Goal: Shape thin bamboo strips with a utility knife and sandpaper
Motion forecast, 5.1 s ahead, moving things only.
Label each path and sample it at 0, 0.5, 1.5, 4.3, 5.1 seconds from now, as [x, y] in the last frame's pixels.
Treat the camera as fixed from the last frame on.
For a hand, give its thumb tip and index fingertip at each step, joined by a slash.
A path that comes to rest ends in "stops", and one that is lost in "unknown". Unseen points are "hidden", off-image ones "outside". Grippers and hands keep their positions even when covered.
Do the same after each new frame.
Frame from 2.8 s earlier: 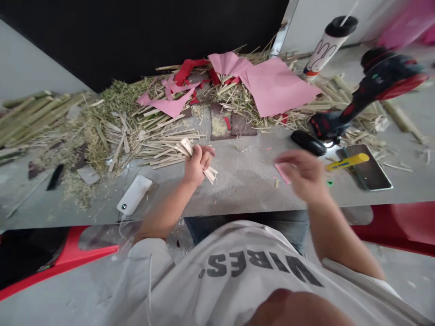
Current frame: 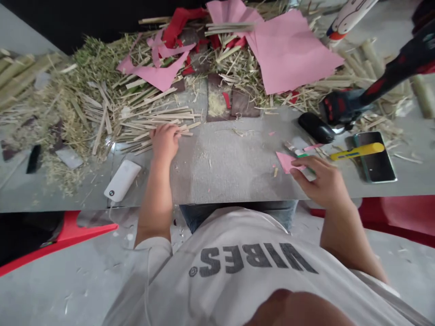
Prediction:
large bunch of bamboo strips: [154, 127] [154, 127] [159, 119] [153, 99] [147, 110]
left hand: [179, 137]/[182, 132] [167, 135]/[170, 129] [156, 140]/[158, 105] [158, 115]/[155, 97] [146, 131]/[142, 116]
right hand: [293, 170]/[290, 167] [302, 161]/[300, 156] [277, 160]/[274, 161] [271, 162]/[269, 163] [273, 163]/[270, 164]

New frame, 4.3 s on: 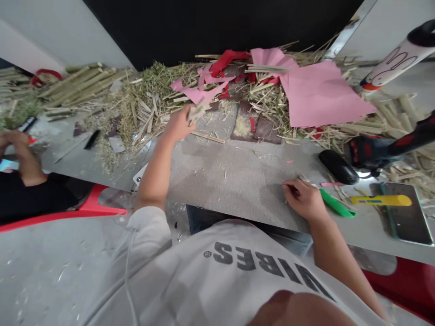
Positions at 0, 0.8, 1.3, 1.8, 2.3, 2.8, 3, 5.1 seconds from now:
large bunch of bamboo strips: [194, 113] [185, 120] [181, 119] [162, 119] [161, 125] [163, 124] [162, 121] [127, 77]
left hand: [192, 125]/[194, 111] [179, 135]/[179, 123] [173, 133]/[174, 122] [168, 127]/[163, 118] [159, 137]/[157, 128] [158, 139]/[157, 129] [159, 134]/[158, 124] [142, 83]/[128, 76]

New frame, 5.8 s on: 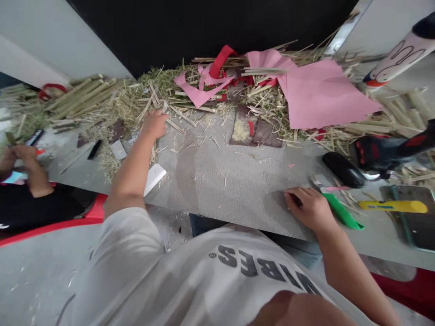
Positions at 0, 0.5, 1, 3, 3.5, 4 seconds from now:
large bunch of bamboo strips: [140, 132] [142, 144] stops
brown sandpaper square with green back: [268, 133] [268, 133] [266, 131] [249, 51] [227, 66] [235, 66]
left hand: [169, 125]/[169, 118] [182, 125]/[184, 127] [217, 158]/[218, 162] [224, 170]/[224, 173] stops
right hand: [287, 195]/[285, 197] [289, 185]/[287, 186] [263, 138]/[267, 140] [266, 39]/[276, 43] [237, 69]/[243, 65] [258, 73]/[265, 71]

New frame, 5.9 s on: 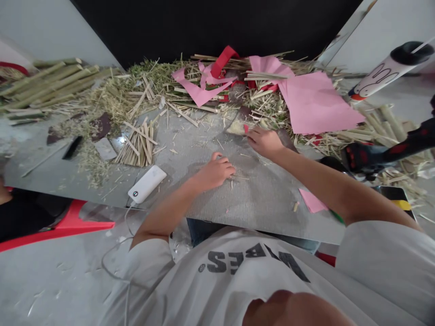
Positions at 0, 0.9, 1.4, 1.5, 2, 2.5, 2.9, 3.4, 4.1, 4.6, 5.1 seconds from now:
brown sandpaper with sawdust and red scrap: [240, 127] [227, 114] [220, 119] [219, 120] [219, 120] [220, 121] [226, 120] stops
single thin bamboo strip: hidden hidden hidden hidden hidden hidden [239, 185] [229, 187] [200, 200] [215, 135] [291, 218]
left hand: [231, 174]/[228, 177] [230, 177]/[229, 179] [228, 176]/[230, 179] [228, 175]/[230, 179] [228, 175]/[230, 179] [229, 175]/[228, 177] [239, 187]/[240, 183] [215, 145]/[213, 148] [187, 134]/[172, 119] [186, 131]/[181, 125] [229, 154]/[231, 152]
right hand: [250, 138]/[245, 136] [237, 125]/[231, 124] [227, 132]/[225, 134] [230, 129]/[226, 125] [236, 129]/[235, 132] [233, 132]/[234, 129] [245, 187]/[244, 188] [244, 190]/[239, 190] [223, 197]/[218, 198] [224, 138]/[225, 138] [307, 219]/[302, 223]

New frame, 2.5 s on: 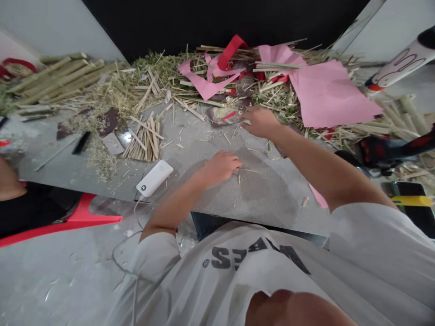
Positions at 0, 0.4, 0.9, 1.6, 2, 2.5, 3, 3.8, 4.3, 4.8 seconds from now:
brown sandpaper square with green back: [291, 140] [291, 140] [291, 140] [291, 140] [291, 140] [291, 140] [298, 136] [293, 128] [267, 116] [237, 123]
single thin bamboo strip: hidden [247, 180] [236, 182] [207, 195] [222, 129] [300, 213] [289, 204] [275, 193] [269, 157] [265, 127]
small pink paper scrap: [318, 197] [318, 197] [318, 197] [318, 197] [318, 197] [318, 197] [318, 197] [302, 177] [301, 165] hidden
left hand: [237, 170]/[235, 172] [246, 182]/[248, 178] [224, 139]/[221, 142] [195, 127]/[180, 111] [194, 125]/[189, 118] [237, 149]/[239, 146] [298, 153]/[292, 148] [289, 139]/[287, 141] [245, 127]/[248, 128] [221, 135]/[222, 134]
right hand: [241, 126]/[242, 123] [253, 181]/[251, 183] [252, 185]/[246, 186] [230, 192]/[225, 193] [232, 132]/[232, 132] [318, 215]/[312, 219] unknown

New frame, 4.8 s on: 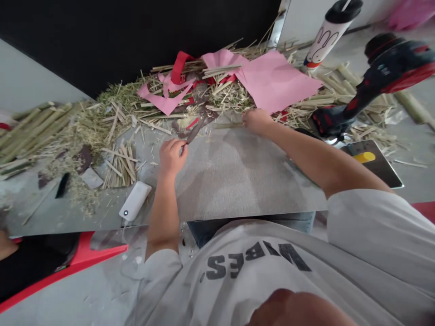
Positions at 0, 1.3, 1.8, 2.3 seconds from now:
brown sandpaper square with green back: [194, 131] [181, 134] [179, 132] [171, 128]
single thin bamboo strip: [228, 126] [236, 114] [216, 122] [198, 128]
left hand: [185, 145]/[187, 144] [172, 144]/[176, 141] [171, 143]/[175, 141] [162, 142]/[166, 139]
right hand: [242, 121]/[246, 121] [240, 105]/[251, 117] unknown

